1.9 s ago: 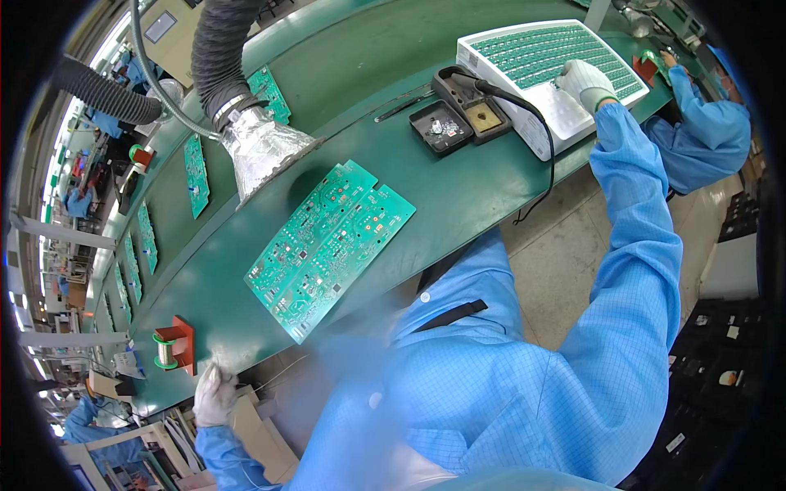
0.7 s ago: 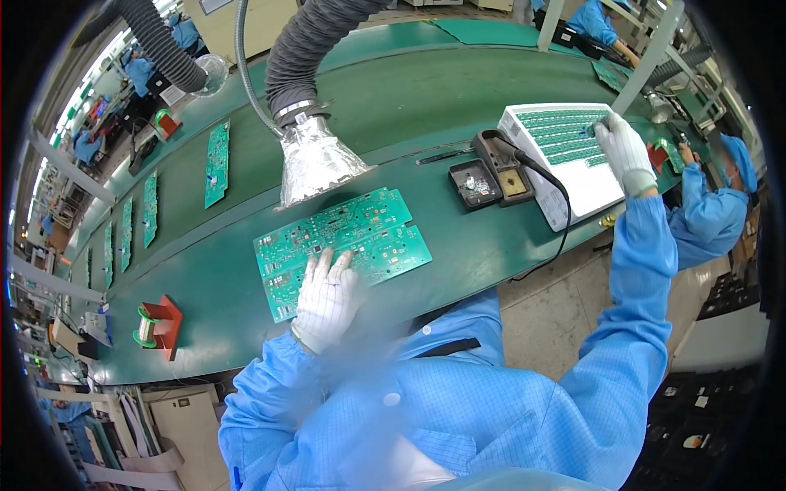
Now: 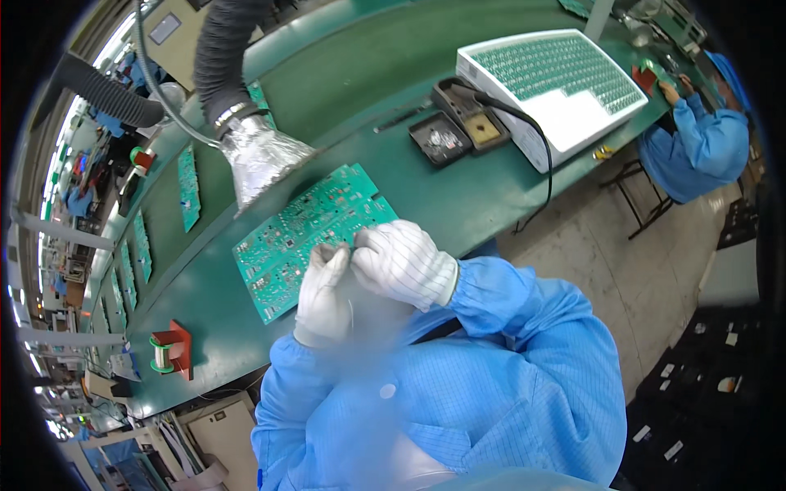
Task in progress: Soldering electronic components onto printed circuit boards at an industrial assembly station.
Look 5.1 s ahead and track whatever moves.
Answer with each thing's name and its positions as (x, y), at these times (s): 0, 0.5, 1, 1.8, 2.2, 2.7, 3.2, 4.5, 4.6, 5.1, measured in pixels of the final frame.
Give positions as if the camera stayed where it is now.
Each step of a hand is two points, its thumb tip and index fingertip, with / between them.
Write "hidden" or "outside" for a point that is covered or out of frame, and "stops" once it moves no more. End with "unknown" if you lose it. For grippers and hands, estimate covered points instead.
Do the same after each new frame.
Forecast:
black soldering iron: (491, 102) (491, 102) (491, 102) (491, 102) (491, 102) (491, 102) (491, 102) (508, 120) (449, 158) (409, 209)
potentiometer with blue shaft: hidden (352, 232) (356, 186) (335, 189) (333, 187) stops
potentiometer with blue shaft: hidden (333, 246) (348, 241) (333, 229) (354, 222) (362, 225) (361, 228) (362, 222) stops
thin solder wire: (340, 252) (342, 262) (362, 241) (335, 208) (354, 206) (370, 211) (372, 214) (298, 214) (291, 200) (315, 176)
left hand: (340, 254)/(341, 247) (341, 238)/(347, 240) (360, 244)/(344, 233) (332, 240)/(321, 224) (350, 232)/(345, 217) (358, 233)/(356, 222) (360, 230)/(362, 217) (282, 244)/(284, 234) (279, 230)/(280, 222) (300, 181)/(300, 178)
right hand: (366, 263)/(371, 258) (358, 244)/(352, 228) (364, 195)/(360, 184) (345, 188)/(337, 178) (341, 188)/(335, 177) unknown

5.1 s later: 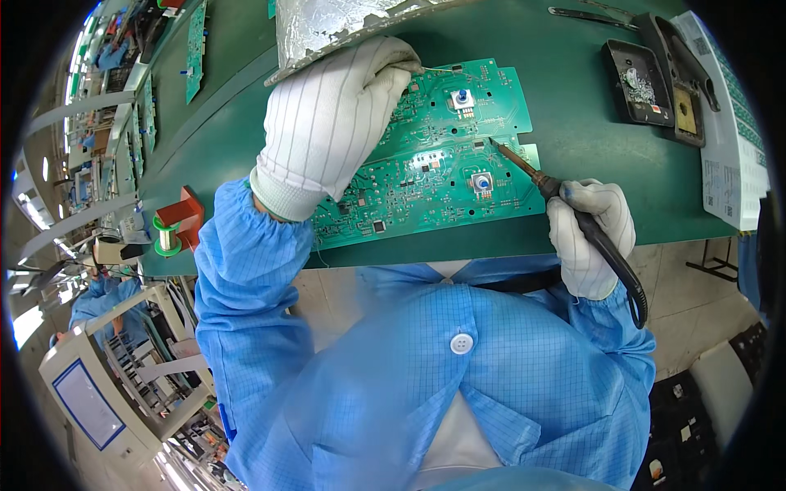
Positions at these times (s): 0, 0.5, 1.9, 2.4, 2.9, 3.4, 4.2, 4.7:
green printed circuit board panel: (408, 155) (408, 155) (408, 155) (408, 155) (408, 155) (406, 138) (395, 141) (395, 141)
black soldering iron: (567, 206) (561, 164) (557, 138) (552, 132) (562, 137) (479, 165) (441, 166) (438, 166)
thin solder wire: (434, 70) (459, 70) (480, 71) (465, 46) (462, 53) (442, 88) stops
left hand: (402, 71)/(402, 63) (431, 62)/(417, 52) (460, 54)/(448, 44) (447, 75)/(473, 65) (475, 88)/(425, 63) (415, 79)/(398, 81) (412, 99)/(402, 84) (423, 97)/(409, 88)
right hand: (561, 203)/(568, 194) (542, 169)/(556, 155) (535, 154)/(552, 133) (535, 148)/(546, 130) (548, 150)/(562, 134) (493, 157)/(497, 147) (469, 144)/(463, 135) (461, 155)/(461, 135)

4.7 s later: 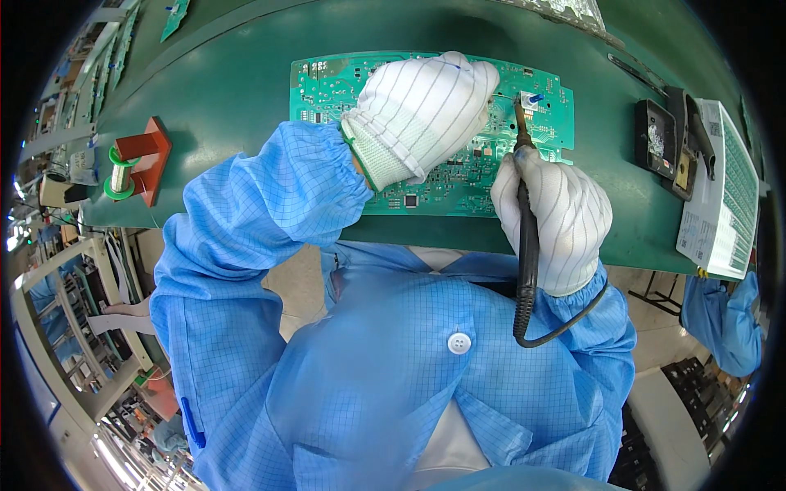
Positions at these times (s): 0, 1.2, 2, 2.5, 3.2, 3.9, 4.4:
green printed circuit board panel: (432, 130) (403, 138) stops
black soldering iron: (526, 179) (563, 214) (595, 174) (579, 186) (572, 188) (566, 193) (565, 193)
thin solder wire: (502, 97) (505, 66) (470, 122) (469, 121) (464, 118) (465, 124) (469, 123)
left hand: (476, 97)/(467, 83) (513, 99)/(456, 66) (443, 121)/(427, 119) (438, 108)/(428, 101) (437, 109)/(428, 101) (437, 118)/(432, 111) (441, 120)/(434, 112)
right hand: (507, 166)/(524, 151) (551, 200)/(563, 197) (593, 173)/(595, 162) (569, 204)/(579, 189) (555, 208)/(567, 191) (552, 210)/(557, 191) (550, 212)/(553, 192)

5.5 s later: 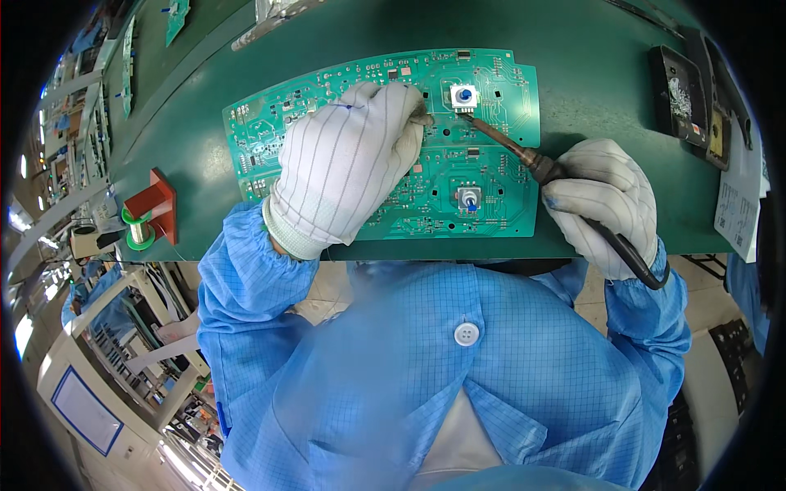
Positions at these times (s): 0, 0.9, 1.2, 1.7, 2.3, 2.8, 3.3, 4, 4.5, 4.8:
green printed circuit board panel: (387, 145) (387, 134) (380, 81) (381, 73) stops
black soldering iron: (567, 185) (583, 177) (616, 164) (579, 219) (563, 210) (561, 208) (561, 208) (561, 209) (571, 209) (576, 216)
thin solder wire: (445, 114) (447, 93) (441, 56) (472, 100) (483, 91) (484, 93) (490, 99) (453, 68) (456, 74) (456, 79)
left hand: (416, 122)/(402, 106) (423, 95)/(408, 81) (415, 89)/(415, 55) (411, 88)/(402, 71) (448, 71)/(433, 50) (462, 76)/(445, 53) (470, 79)/(453, 61) (475, 108)/(402, 82) (482, 118)/(408, 79) (448, 109)/(441, 83)
right hand: (550, 208)/(554, 188) (575, 205)/(584, 183) (609, 172)/(617, 154) (566, 209)/(588, 210) (542, 207)/(551, 201) (541, 204)/(557, 194) (540, 205)/(553, 194) (539, 207)/(556, 196) (548, 207)/(567, 200) (561, 200)/(572, 202)

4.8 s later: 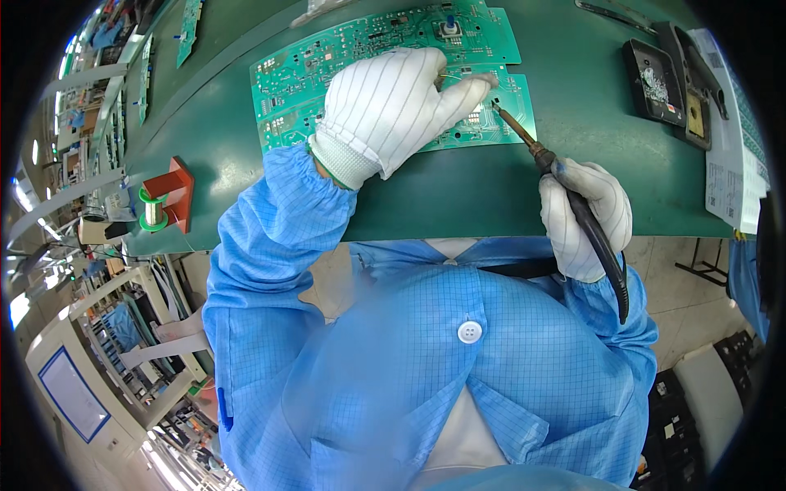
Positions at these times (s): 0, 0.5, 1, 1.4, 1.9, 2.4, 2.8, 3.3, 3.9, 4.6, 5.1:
green printed circuit board panel: (393, 76) (377, 89) (371, 90) (371, 90) (371, 90) (371, 90) (371, 90) (363, 96) (363, 97) (373, 95) (373, 95)
black soldering iron: (562, 182) (481, 218) (459, 198) (459, 199) (457, 202) (447, 209) (450, 209) (489, 240) (563, 185) (551, 184) (541, 186)
thin solder wire: (457, 77) (435, 107) (430, 108) (430, 111) (437, 112) (466, 67) (466, 64) (443, 97) (414, 141) (423, 137) (424, 137)
left hand: (451, 103)/(445, 80) (403, 108)/(389, 109) (401, 109)/(390, 102) (399, 113)/(394, 105) (411, 116)/(406, 104) (446, 76)/(411, 73) (487, 104)/(417, 75) (467, 115)/(399, 81) (388, 142)/(371, 146) (393, 134)/(383, 125) (392, 132)/(386, 124)
right hand: (549, 173)/(557, 167) (475, 196)/(476, 196) (450, 182)/(447, 174) (448, 180)/(447, 172) (447, 181)/(447, 173) (447, 192)/(439, 178) (451, 194)/(441, 179) (482, 218)/(480, 217) (552, 185)/(558, 175) (549, 207)/(553, 191) (532, 208)/(533, 191)

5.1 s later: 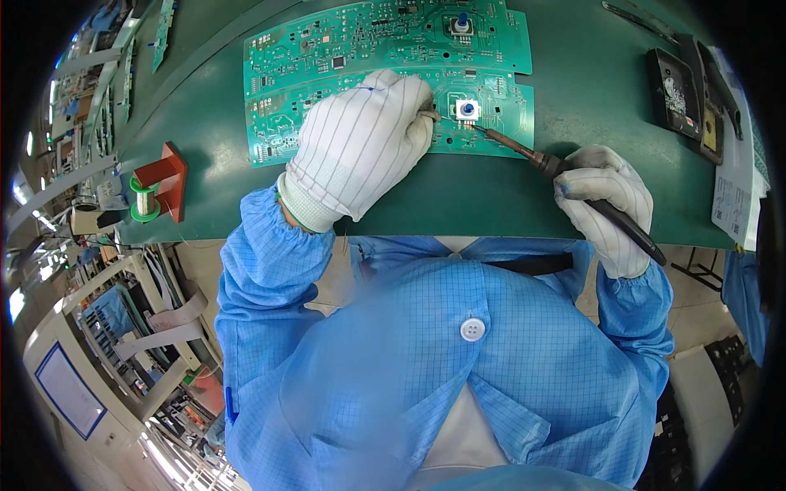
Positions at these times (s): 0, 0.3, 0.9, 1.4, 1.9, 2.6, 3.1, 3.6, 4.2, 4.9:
black soldering iron: (571, 179) (565, 187) (569, 183) (572, 187) (566, 189) (553, 192) (560, 195) (552, 193) (584, 174) (712, 173)
thin solder wire: (452, 120) (453, 123) (457, 122) (461, 121) (460, 119) (452, 120) (453, 120) (454, 121) (453, 120) (548, 147)
left hand: (418, 113)/(412, 104) (418, 115)/(413, 104) (427, 126)/(421, 115) (434, 123)/(425, 113) (432, 128)/(424, 114) (430, 131)/(420, 114) (430, 131)/(420, 114) (424, 127)/(428, 117) (428, 123)/(418, 111) (517, 148)/(509, 137)
right hand: (560, 201)/(563, 184) (551, 206)/(557, 192) (553, 202)/(554, 185) (553, 207)/(554, 187) (553, 209)/(546, 192) (542, 211)/(534, 195) (547, 218)/(541, 200) (542, 211)/(534, 196) (584, 186)/(580, 163) (708, 182)/(715, 172)

